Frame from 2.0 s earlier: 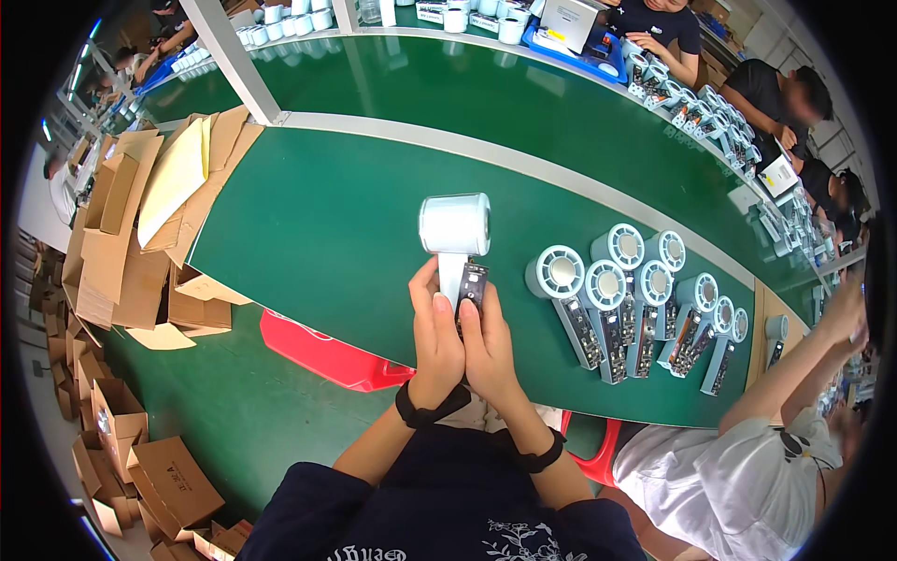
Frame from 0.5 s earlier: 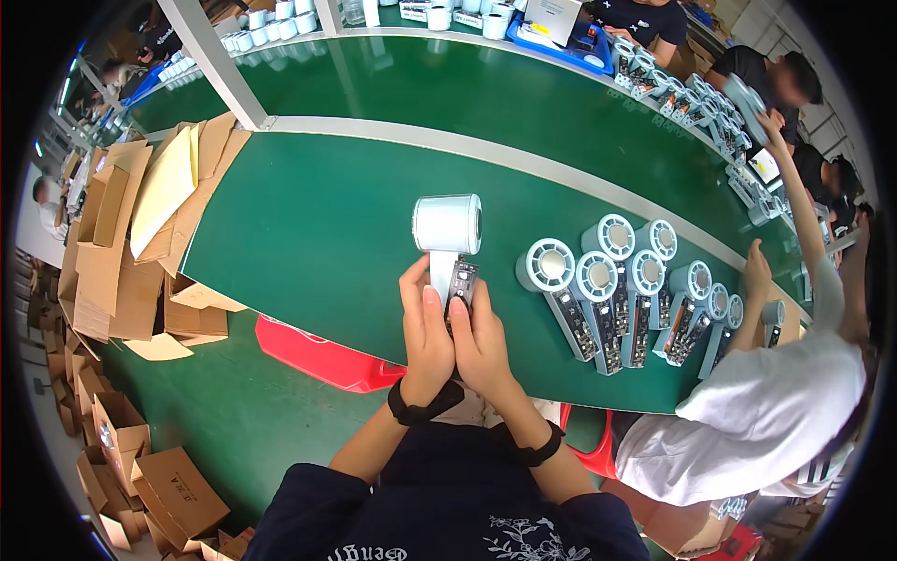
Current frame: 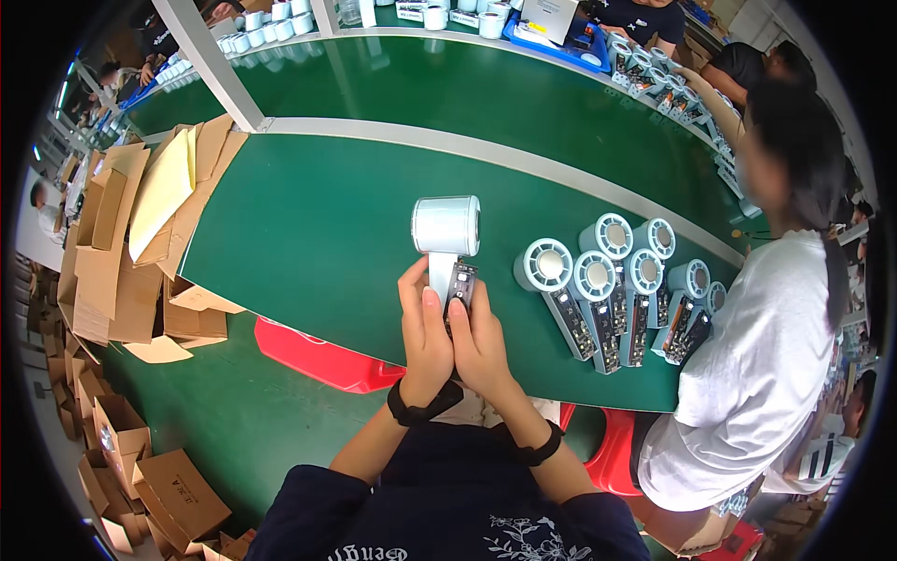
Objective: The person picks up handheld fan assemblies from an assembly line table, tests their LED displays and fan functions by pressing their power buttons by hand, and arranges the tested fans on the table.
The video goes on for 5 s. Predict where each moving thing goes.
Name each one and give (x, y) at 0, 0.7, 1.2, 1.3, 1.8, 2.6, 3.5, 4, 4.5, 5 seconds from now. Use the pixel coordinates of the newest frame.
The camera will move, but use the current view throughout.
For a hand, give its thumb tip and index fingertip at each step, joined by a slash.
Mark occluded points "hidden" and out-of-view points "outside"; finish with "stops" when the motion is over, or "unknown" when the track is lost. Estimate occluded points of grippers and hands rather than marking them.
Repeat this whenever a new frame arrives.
light blue handheld fan: (447, 250) (444, 249) (444, 249) (447, 251) (450, 253) (442, 250) (494, 303) (748, 391) (733, 337) (737, 345)
light blue handheld fan: (555, 292) (555, 292) (555, 292) (555, 292) (555, 292) (555, 292) (555, 292) (555, 292) (599, 280) (640, 295)
light blue handheld fan: (598, 306) (598, 306) (598, 306) (598, 306) (598, 306) (598, 306) (598, 306) (598, 306) (631, 315) (666, 326)
right hand: (454, 304)/(454, 278) (452, 302)/(450, 278) (457, 301)/(452, 280) (459, 300)/(452, 281) (460, 297)/(454, 280) (454, 297)/(448, 274) (482, 325)/(513, 295) (739, 379)/(747, 378) (724, 336)/(730, 342) (580, 381)/(598, 355)

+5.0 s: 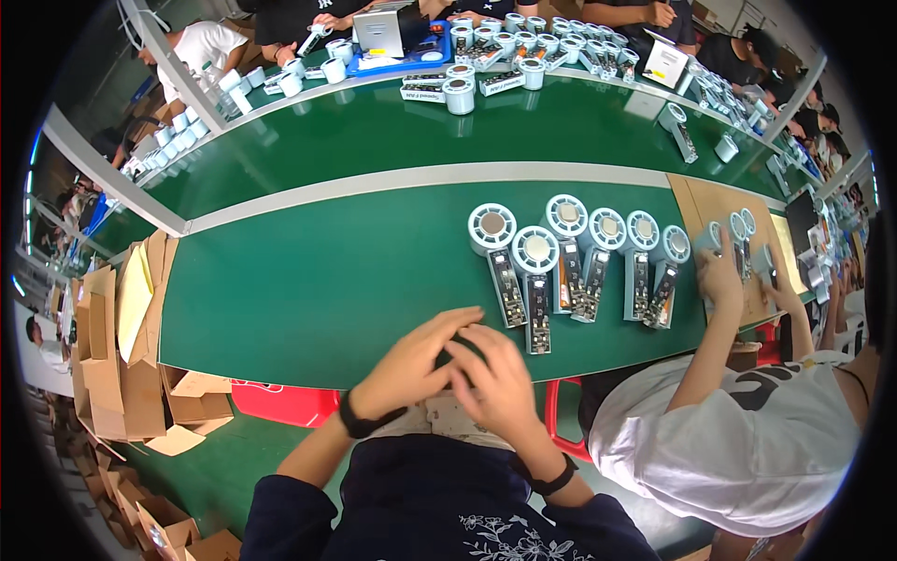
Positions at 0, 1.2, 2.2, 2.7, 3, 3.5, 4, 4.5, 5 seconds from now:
light blue handheld fan: (514, 79) (514, 79) (368, 30) (338, 28) (323, 6) (192, 54) (204, 49) (174, 54) (182, 55)
light blue handheld fan: (678, 129) (678, 129) (678, 129) (606, 122) (562, 70) outside outside outside outside
left hand: (461, 359)/(473, 311) (233, 44)/(264, 30) (403, 57)/(411, 51) (349, 34)/(388, 37) (326, 32)/(374, 26) (241, 82)/(286, 50) (239, 89)/(281, 33) (224, 89)/(276, 31) (234, 85)/(272, 36)
right hand: (461, 366)/(461, 336) (471, 74)/(476, 92) (383, 21)/(387, 50) (595, 140)/(615, 143) (557, 80)/(562, 91) outside/(327, 2) (372, 10)/(333, 32) (348, 23)/(326, 30) (342, 24)/(321, 34)

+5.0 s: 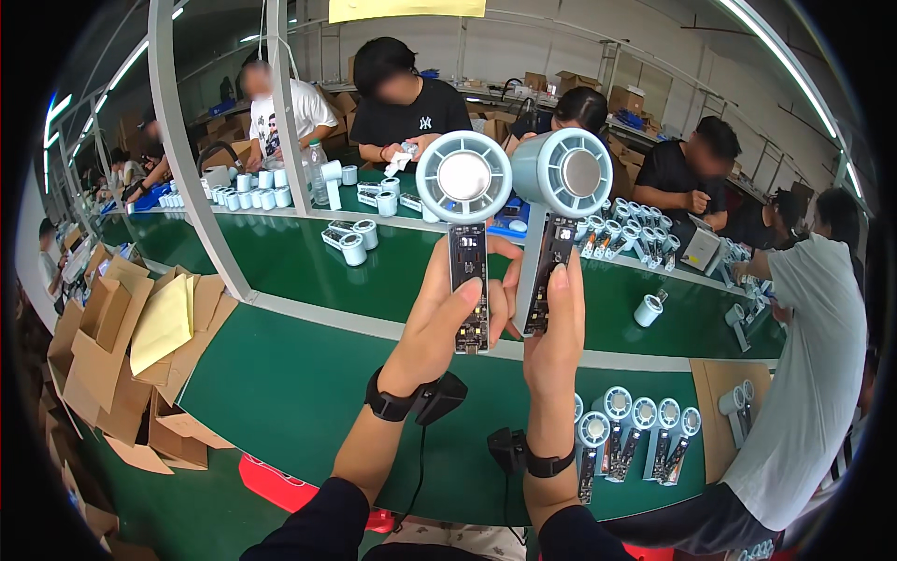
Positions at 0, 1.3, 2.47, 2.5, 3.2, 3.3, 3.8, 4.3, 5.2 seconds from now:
light blue handheld fan: (467, 231) (477, 231) (475, 234) (475, 235) (477, 234) (474, 234) (466, 244) (443, 239) (440, 230)
light blue handheld fan: (555, 222) (555, 224) (551, 230) (553, 231) (549, 233) (548, 233) (548, 248) (522, 263) (544, 248)
left hand: (475, 274)/(490, 225) (484, 281)/(492, 231) (475, 284)/(491, 238) (475, 284)/(491, 238) (475, 273)/(491, 235) (475, 277)/(492, 237) (462, 264)/(485, 231) (454, 262)/(464, 217) (444, 253)/(460, 226)
right hand: (567, 266)/(531, 248) (562, 268)/(526, 254) (556, 274)/(539, 230) (556, 274)/(539, 230) (565, 271)/(523, 244) (564, 272)/(523, 244) (545, 270)/(524, 230) (511, 290)/(516, 249) (547, 266)/(528, 245)

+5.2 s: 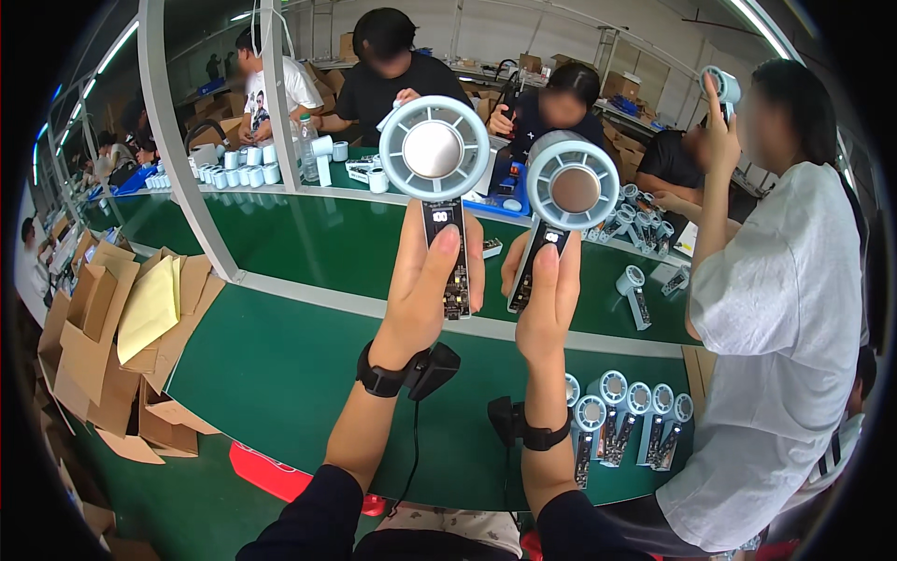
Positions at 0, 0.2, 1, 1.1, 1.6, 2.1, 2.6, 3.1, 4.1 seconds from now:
light blue handheld fan: (442, 205) (446, 205) (455, 234) (443, 285) (478, 404) (502, 416) stops
light blue handheld fan: (555, 226) (550, 227) (565, 247) (580, 285) (698, 434) (694, 440) (691, 427) (694, 413) hidden
light blue handheld fan: (414, 265) (414, 265) (414, 265) (414, 265) (414, 265) (414, 265) (387, 239) (385, 232) (244, 433)
light blue handheld fan: (635, 292) (635, 292) (635, 292) (635, 292) (635, 292) (635, 292) (635, 292) (635, 292) (436, 235)
left hand: (446, 229)/(463, 201) (450, 229)/(466, 204) (459, 247)/(480, 237) (448, 297)/(465, 300) (493, 416)/(477, 421) (382, 304)/(370, 291) (367, 240)/(341, 227) (335, 194)/(354, 197) (334, 374)/(356, 375)
right hand: (553, 246)/(532, 223) (546, 244)/(526, 223) (570, 264)/(537, 252) (593, 301)/(561, 293) (696, 452)/(692, 442) (692, 457)/(691, 450) (697, 432)/(705, 414) (551, 309)/(554, 308) (477, 221)/(467, 237)

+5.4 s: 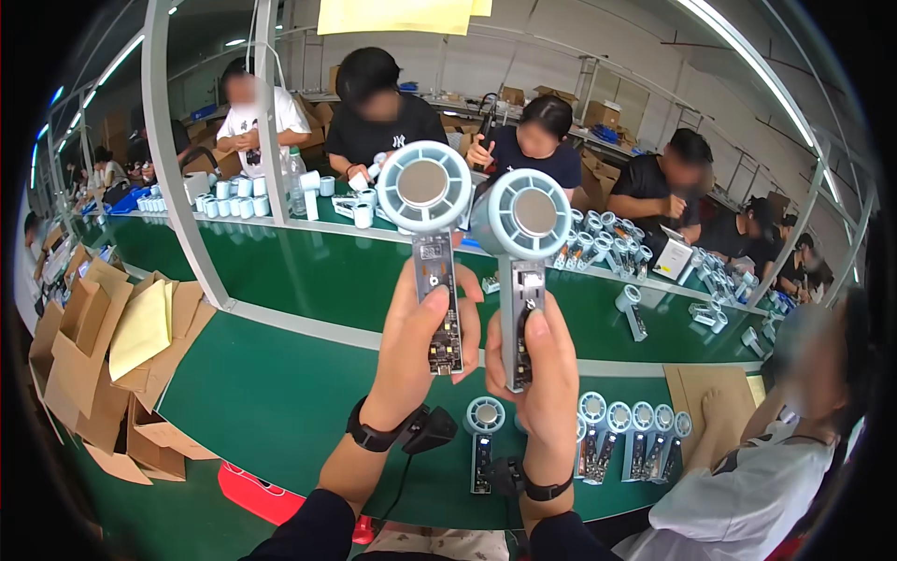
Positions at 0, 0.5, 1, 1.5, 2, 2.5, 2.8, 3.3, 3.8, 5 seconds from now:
light blue handheld fan: (432, 243) (454, 246) (470, 252) (474, 257) (471, 254) (471, 256) (468, 254) (468, 255) (466, 256) (358, 388)
light blue handheld fan: (526, 264) (534, 259) (541, 258) (547, 260) (545, 259) (545, 260) (544, 259) (545, 260) (553, 260) (413, 394)
left hand: (438, 284)/(459, 238) (460, 286)/(475, 251) (470, 293)/(476, 240) (468, 293)/(482, 257) (473, 298)/(484, 240) (473, 299)/(483, 260) (471, 297)/(481, 257) (472, 299)/(482, 257) (484, 297)/(494, 262) (371, 396)/(377, 406)
right hand: (543, 310)/(505, 294) (546, 303)/(511, 294) (551, 300)/(514, 291) (553, 303)/(524, 281) (562, 302)/(513, 273) (561, 302)/(513, 277) (562, 302)/(513, 274) (564, 303)/(515, 273) (574, 298)/(521, 273) (409, 406)/(412, 413)

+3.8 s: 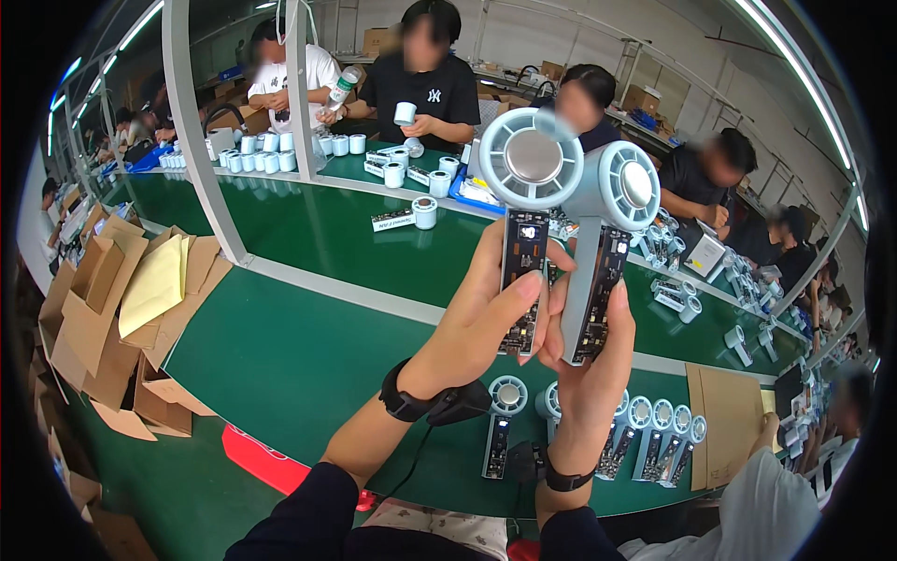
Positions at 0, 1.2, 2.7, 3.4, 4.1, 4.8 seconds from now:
light blue handheld fan: (527, 217) (376, 356) (384, 370) stops
light blue handheld fan: (608, 236) (435, 366) (418, 393) stops
light blue handheld fan: (409, 216) (409, 216) (259, 314) (252, 357) stops
light blue handheld fan: (667, 298) (667, 298) (420, 307) (410, 326) stops
left hand: (534, 269)/(544, 231) (389, 364)/(395, 376) (254, 335)/(241, 325) (478, 533)/(486, 486) (543, 515)/(530, 485) (346, 269)/(353, 268)
right hand: (627, 281)/(570, 246) (429, 379)/(431, 386) (414, 331)/(428, 330) (539, 390)/(518, 391) (468, 349)/(471, 343) (313, 454)/(347, 403)

